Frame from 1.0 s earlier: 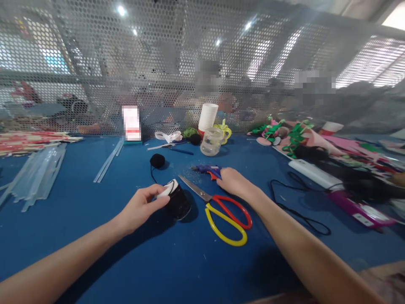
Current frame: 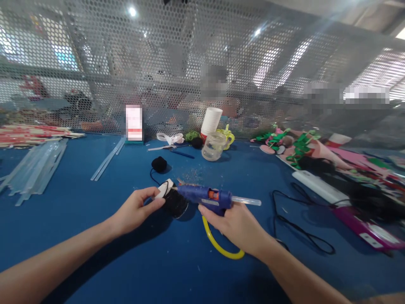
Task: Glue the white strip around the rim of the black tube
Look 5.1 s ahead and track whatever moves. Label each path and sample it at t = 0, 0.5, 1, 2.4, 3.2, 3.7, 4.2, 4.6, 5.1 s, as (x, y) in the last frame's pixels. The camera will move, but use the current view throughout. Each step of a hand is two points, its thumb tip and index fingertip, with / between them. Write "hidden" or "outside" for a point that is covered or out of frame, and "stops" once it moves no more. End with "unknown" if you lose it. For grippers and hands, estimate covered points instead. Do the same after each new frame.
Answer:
blue hot glue gun: (209, 198) (205, 204) (204, 206) (209, 197) (209, 198) (208, 196) (208, 191) stops
right hand: (202, 207)/(204, 215) (202, 207)/(198, 212) (200, 210)/(197, 215) (216, 212)/(197, 209) (203, 208)/(206, 217) (202, 207)/(207, 215) (202, 200)/(209, 210) (203, 203)/(213, 213) (202, 200)/(210, 209)

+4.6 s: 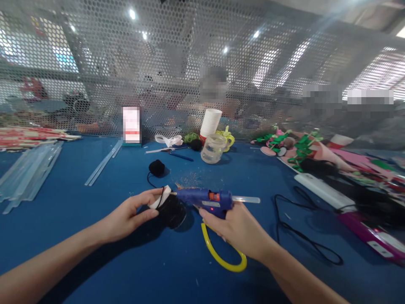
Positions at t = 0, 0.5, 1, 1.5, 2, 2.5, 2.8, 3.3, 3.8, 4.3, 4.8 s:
black yarn-wrapped tube with white rim: (170, 209) (170, 208) (169, 209) (167, 208) (170, 208) (170, 209) (170, 209) (167, 212) (168, 214) (168, 220) (173, 234)
blue hot glue gun: (208, 199) (206, 198) (207, 204) (202, 215) (206, 198) (204, 194) (204, 191) (204, 178) (206, 180) (209, 182) (209, 182)
left hand: (160, 211)/(164, 213) (159, 211)/(159, 214) (160, 211)/(161, 215) (160, 211)/(161, 214) (159, 211)/(160, 216) (159, 211)/(160, 216) (160, 210)/(161, 213) (158, 216)/(154, 222) (159, 220)/(159, 228) (158, 215)/(162, 220) (161, 225)/(167, 232)
right hand: (202, 212)/(212, 223) (201, 209)/(209, 219) (202, 213)/(208, 224) (197, 223)/(201, 230) (200, 208)/(211, 222) (197, 204)/(197, 210) (198, 203)/(205, 211) (203, 180)/(208, 191) (178, 185)/(181, 191) (178, 193)/(182, 201) (185, 198)/(191, 205)

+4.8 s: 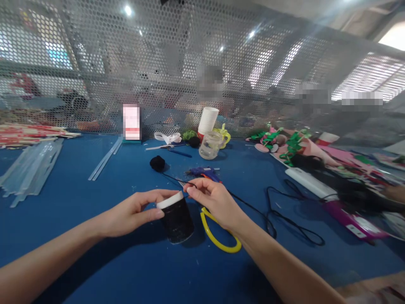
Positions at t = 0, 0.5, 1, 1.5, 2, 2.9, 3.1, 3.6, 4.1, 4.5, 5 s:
black yarn-wrapped tube with white rim: (176, 218) (178, 224) (178, 219) (174, 216) (170, 212) (169, 198) (169, 199) (168, 196) stops
blue hot glue gun: (207, 174) (207, 174) (207, 174) (207, 174) (207, 174) (202, 173) (204, 173) (208, 166) (206, 194) (204, 199) (202, 202)
left hand: (165, 210)/(171, 217) (165, 213)/(167, 224) (165, 207)/(166, 213) (176, 208)/(174, 208) (176, 207)/(173, 210) (165, 200)/(162, 205) (164, 198)/(162, 204) (163, 196)/(158, 204) (162, 193)/(161, 199) stops
right hand: (187, 188)/(192, 194) (186, 193)/(193, 199) (189, 197)/(197, 199) (179, 197)/(184, 203) (179, 199)/(181, 206) (209, 172)/(207, 170) (212, 182)/(209, 183) (203, 182)/(204, 183) (196, 204)/(201, 210) (196, 207)/(195, 206) (196, 209)/(194, 209)

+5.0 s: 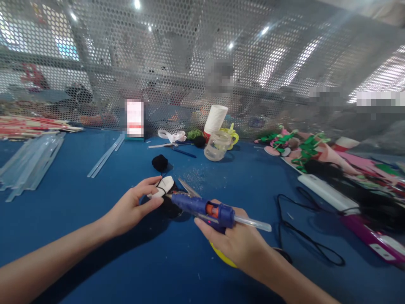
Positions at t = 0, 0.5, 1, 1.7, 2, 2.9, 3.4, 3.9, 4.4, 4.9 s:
blue hot glue gun: (206, 209) (209, 206) (207, 206) (209, 202) (209, 201) (211, 196) (209, 200) (202, 210) (211, 195) (209, 201)
left hand: (164, 197)/(164, 201) (166, 197)/(163, 202) (165, 197)/(162, 203) (162, 197)/(157, 207) stops
right hand: (200, 216)/(197, 215) (200, 215)/(198, 217) (199, 215)/(198, 215) (198, 213)/(199, 213) (197, 213)/(201, 219) (201, 208)/(208, 224) (199, 210)/(204, 218) (195, 217)/(193, 217) (200, 205)/(206, 214) (199, 212)/(207, 223)

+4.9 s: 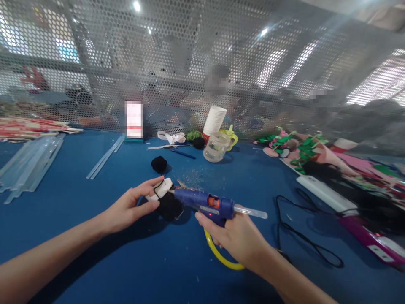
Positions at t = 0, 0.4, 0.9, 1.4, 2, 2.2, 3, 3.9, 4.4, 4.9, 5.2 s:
black yarn-wrapped tube with white rim: (168, 200) (167, 200) (168, 200) (168, 202) (168, 211) (168, 212) (165, 225) (167, 231) (168, 218) (166, 221) (166, 221)
blue hot glue gun: (208, 203) (206, 206) (212, 182) (210, 174) (211, 179) stops
left hand: (160, 201)/(153, 209) (161, 200)/(154, 209) (161, 202)/(154, 210) (158, 207)/(157, 214) (159, 216)/(161, 220) (158, 212)/(159, 216) (156, 217)/(155, 221) (157, 219)/(158, 225) (163, 219)/(168, 206) (168, 213)/(167, 219) (170, 215)/(168, 211)
right hand: (198, 214)/(206, 224) (194, 218)/(199, 224) (202, 194)/(209, 208) (208, 174)/(214, 184) (163, 195)/(165, 203) (173, 186)/(179, 198) (173, 193)/(176, 200) (181, 207)/(174, 206) (180, 203)/(175, 209) (178, 204)/(170, 206) (177, 204)/(168, 208)

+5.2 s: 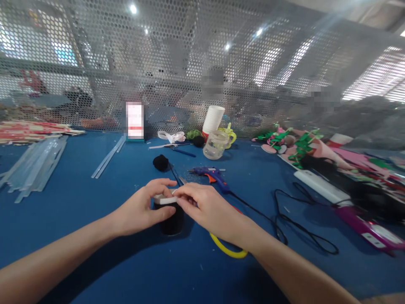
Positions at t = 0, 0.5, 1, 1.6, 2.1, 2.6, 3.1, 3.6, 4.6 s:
black yarn-wrapped tube with white rim: (170, 214) (171, 208) (172, 205) (170, 204) (169, 202) (166, 202) (165, 203) (161, 202) (170, 200)
blue hot glue gun: (211, 173) (211, 173) (211, 173) (211, 173) (211, 173) hidden hidden hidden (219, 164)
black yarn ball: (161, 163) (161, 163) (161, 163) (157, 165) (157, 164) (172, 148) (170, 146) (149, 133) (158, 142)
left hand: (174, 209)/(172, 205) (168, 201)/(164, 202) (165, 202)/(161, 204) (164, 206)/(159, 211) (164, 208)/(156, 212) (160, 208)/(153, 209) (160, 209)/(154, 211) (158, 209)/(152, 211) (165, 195)/(154, 202)
right hand: (180, 198)/(172, 202) (195, 178)/(188, 171) (207, 178)/(204, 173) (154, 151)/(153, 162) (163, 170)/(150, 160) (165, 134)/(166, 130) (169, 148)/(170, 144) (158, 141)/(159, 137) (212, 180)/(213, 184)

